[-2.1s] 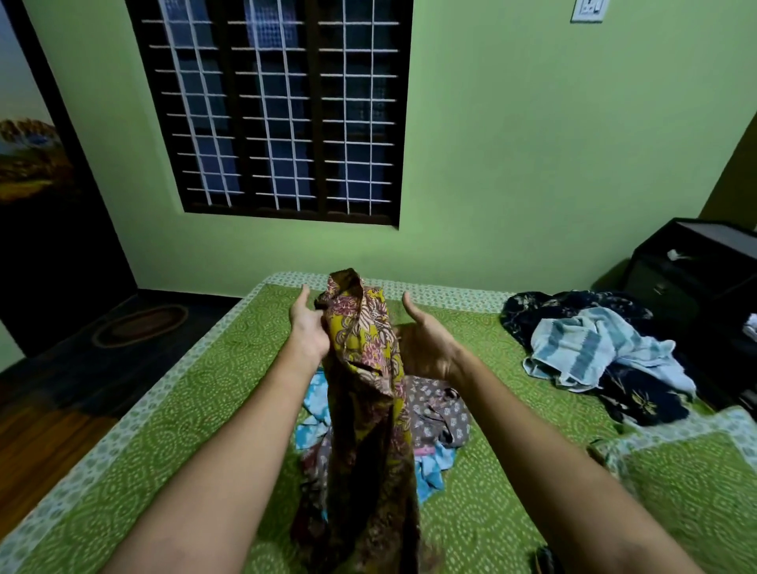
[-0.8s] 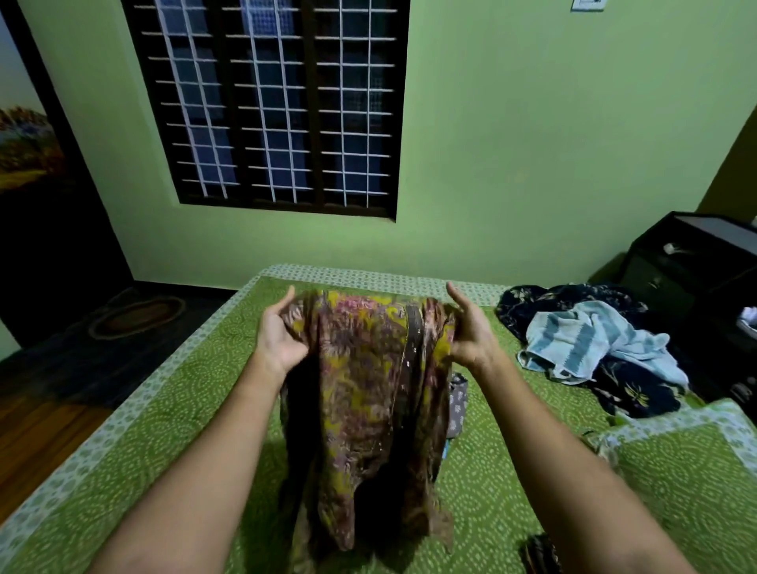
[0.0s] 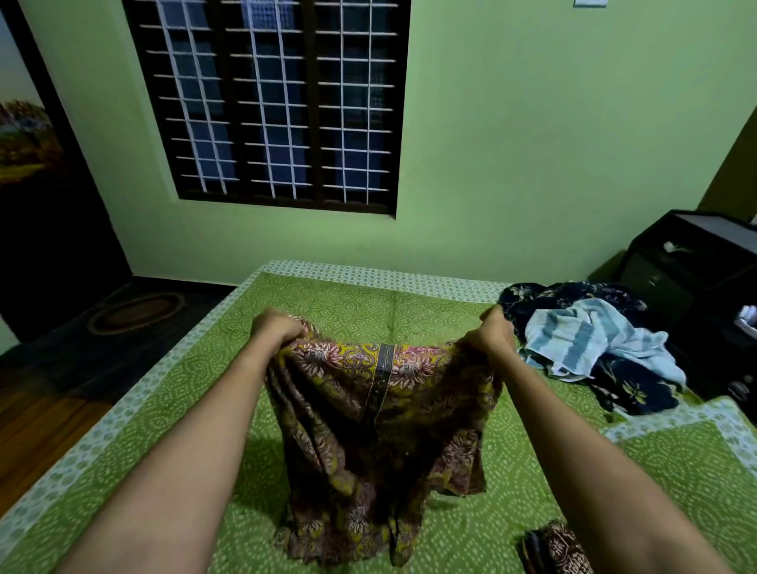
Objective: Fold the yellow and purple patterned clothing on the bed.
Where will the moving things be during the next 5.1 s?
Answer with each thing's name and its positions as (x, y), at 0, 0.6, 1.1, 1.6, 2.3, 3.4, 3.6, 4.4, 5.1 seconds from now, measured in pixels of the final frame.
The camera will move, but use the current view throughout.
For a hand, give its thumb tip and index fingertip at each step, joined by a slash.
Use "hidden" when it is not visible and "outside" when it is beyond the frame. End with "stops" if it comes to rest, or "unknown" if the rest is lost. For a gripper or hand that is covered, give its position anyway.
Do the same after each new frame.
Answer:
yellow and purple floral top: (376, 432) (376, 422) (372, 430) (360, 449) (346, 451) (364, 432) (388, 433) (417, 408) (446, 424)
left hand: (307, 333)/(290, 332) (307, 302)/(303, 278) (335, 314)/(329, 319) (372, 308)/(378, 315) (328, 320)/(366, 314) (321, 305)/(335, 306) (370, 322)/(343, 345) (368, 320)/(363, 313) (419, 308)/(414, 299)
right hand: (462, 338)/(482, 327) (489, 325)/(487, 323) (441, 338)/(450, 343) (374, 328)/(372, 325) (358, 367)/(357, 352) (427, 311)/(445, 308) (427, 305)/(430, 275) (481, 268)/(480, 259) (458, 265)/(448, 256)

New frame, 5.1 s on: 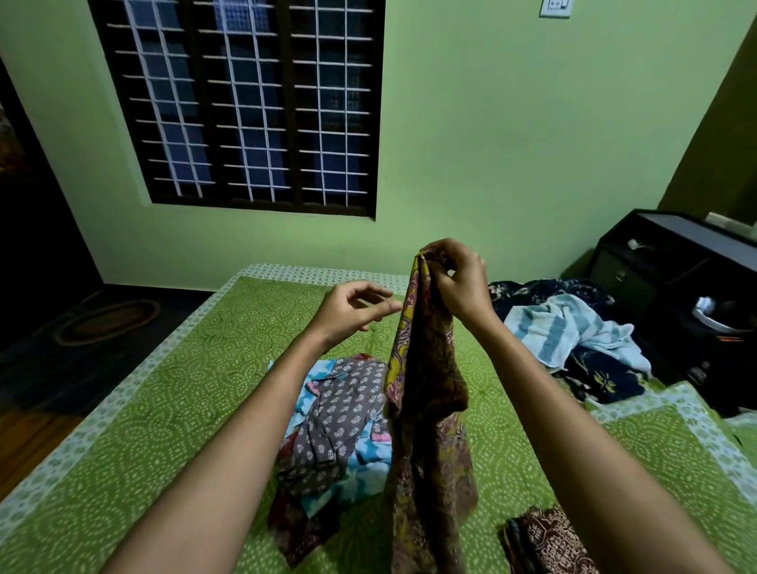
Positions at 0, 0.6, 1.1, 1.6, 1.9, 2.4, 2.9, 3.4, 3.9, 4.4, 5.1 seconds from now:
yellow and purple floral top: (426, 414) (401, 411) (407, 418) (407, 402) (402, 403) (418, 411) (406, 404) (411, 393) (422, 388) (413, 401) (409, 388)
left hand: (397, 304)/(392, 295) (341, 316)/(336, 310) (414, 332)/(393, 318) (347, 344)/(346, 335) (331, 339)/(330, 339) (389, 344)/(376, 327) (370, 337)/(359, 327) (343, 334)/(339, 325) (322, 332)/(321, 326) (397, 319)/(389, 292) (372, 251)/(377, 241)
right hand: (433, 261)/(423, 253) (450, 261)/(441, 250) (435, 264)/(420, 250) (451, 260)/(444, 248) (440, 255)/(439, 246) (436, 255)/(429, 243) (453, 255)/(444, 243) (450, 248)/(451, 240) (454, 247)/(454, 238) (423, 265)/(417, 257) (516, 253)/(513, 243)

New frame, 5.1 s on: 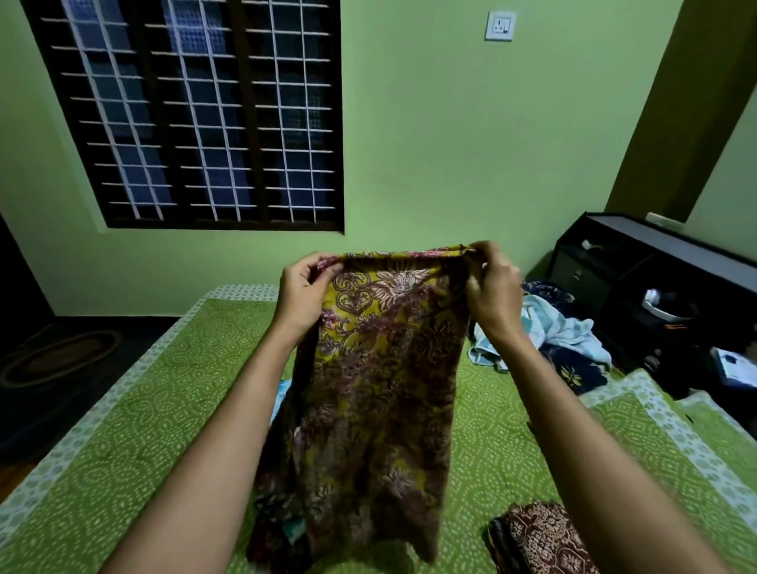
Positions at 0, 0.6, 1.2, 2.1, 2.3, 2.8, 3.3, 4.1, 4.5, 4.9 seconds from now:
yellow and purple floral top: (381, 396) (434, 389) (438, 408) (427, 400) (443, 403) (463, 371) (441, 366) (371, 552) outside (360, 568)
left hand: (336, 265)/(340, 255) (368, 351)/(383, 330) (390, 348)/(380, 353) (376, 288)/(373, 287) (386, 281)/(395, 277) (427, 255)/(433, 259) (398, 332)/(403, 335) outside outside outside
right hand: (472, 260)/(469, 250) (472, 261)/(464, 253) (471, 266)/(462, 261) (504, 282)/(502, 283) (525, 283)/(519, 285) (536, 281)/(531, 286) (510, 384)/(503, 380) outside outside outside

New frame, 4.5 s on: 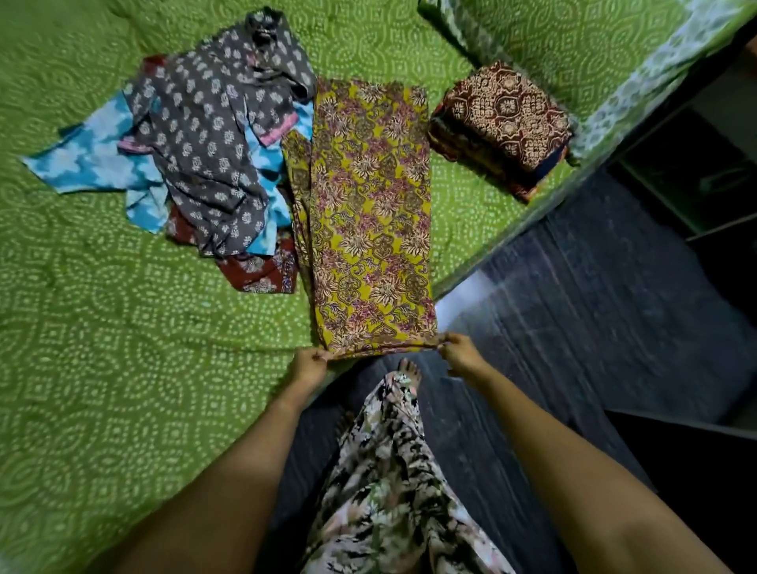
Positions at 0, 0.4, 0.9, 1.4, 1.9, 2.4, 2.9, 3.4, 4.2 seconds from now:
yellow and purple floral top: (370, 219) (365, 213) (357, 182) (360, 179) (361, 170) (368, 197) (364, 198) (365, 195) (370, 205)
left hand: (324, 357)/(331, 358) (315, 292)/(319, 290) (293, 218)/(295, 219) (300, 176)/(286, 177) (281, 158)/(280, 164) (344, 198)/(339, 196) (349, 198)/(344, 197) (398, 248)/(398, 242) (376, 230)/(373, 215)
right hand: (443, 352)/(433, 349) (396, 281)/(391, 287) (337, 199)/(329, 211) (326, 177)/(322, 184) (335, 173)/(324, 181) (394, 190)/(386, 196) (386, 202)/(383, 200) (425, 199)/(418, 209) (388, 232)/(390, 234)

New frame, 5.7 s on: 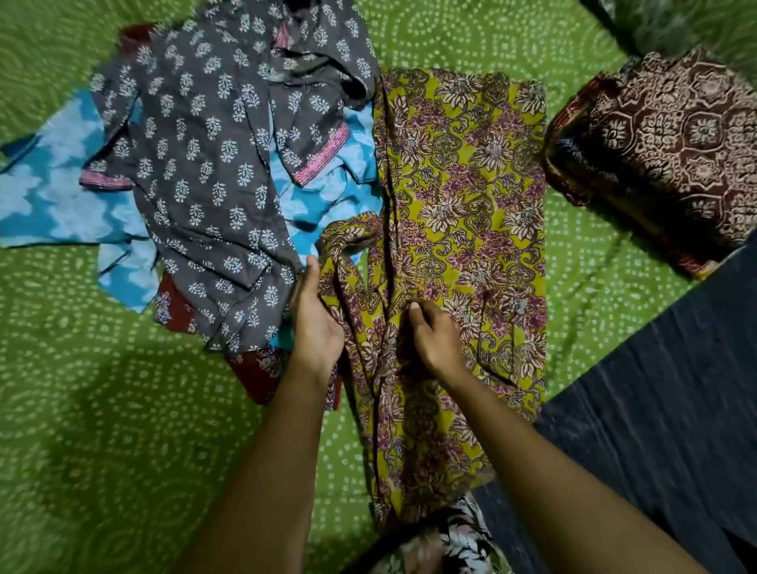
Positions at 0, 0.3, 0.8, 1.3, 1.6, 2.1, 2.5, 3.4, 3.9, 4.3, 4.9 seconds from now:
yellow and purple floral top: (450, 284) (459, 284) (455, 287) (467, 287) (473, 285) (469, 289) (457, 282) (465, 305) (468, 339) (476, 343) (475, 250)
left hand: (322, 244)/(330, 253) (411, 269)/(404, 274) (494, 382)/(492, 364) (495, 360)/(489, 329) (503, 365)/(494, 323) (468, 330)/(464, 303) (483, 359)/(485, 318) (413, 452)/(379, 429) (425, 475)/(404, 475) (430, 500)/(402, 481) (391, 303)/(396, 301)
right hand: (413, 301)/(409, 298) (451, 298)/(434, 301) (498, 308)/(512, 307) (560, 347)/(566, 338) (598, 351)/(603, 337) (505, 358)/(506, 334) (499, 360)/(519, 327) (484, 458)/(506, 428) (510, 477)/(503, 468) (532, 485)/(550, 459) (562, 296)/(539, 300)

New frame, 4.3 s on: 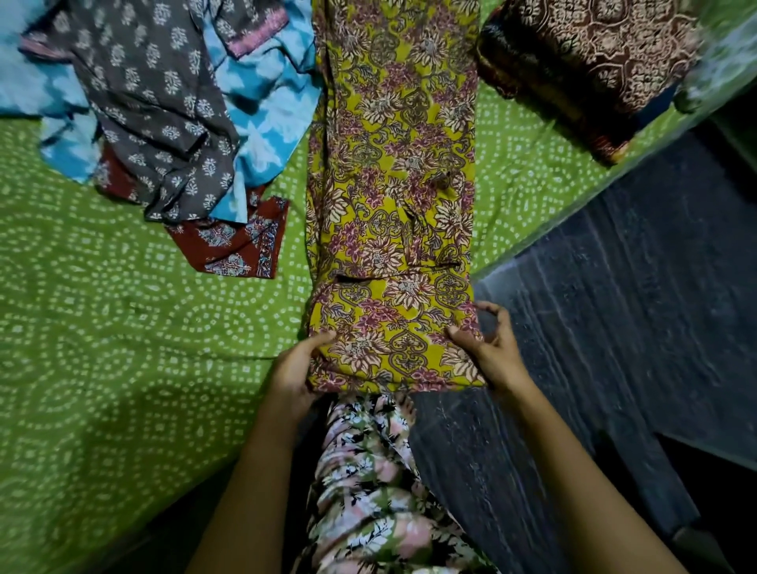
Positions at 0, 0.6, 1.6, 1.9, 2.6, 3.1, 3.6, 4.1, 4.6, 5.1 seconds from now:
yellow and purple floral top: (394, 195) (397, 114) (393, 125) (392, 127) (392, 200) (391, 197) (390, 198) (389, 209) (395, 184) (388, 183)
left hand: (344, 325)/(332, 340) (318, 165)/(328, 171) (352, 270)/(366, 200) (322, 267)/(371, 217) (331, 248)/(340, 229) (375, 249)/(362, 216) (390, 313)/(374, 240) (351, 285)/(366, 260) (361, 149)/(351, 139) (378, 168)/(367, 147)
right hand: (448, 333)/(465, 309) (477, 158)/(461, 171) (416, 263)/(405, 207) (424, 268)/(409, 227) (457, 259)/(446, 246) (409, 240)/(415, 207) (421, 315)/(409, 247) (437, 292)/(407, 276) (450, 171)/(440, 156) (395, 151)/(395, 127)

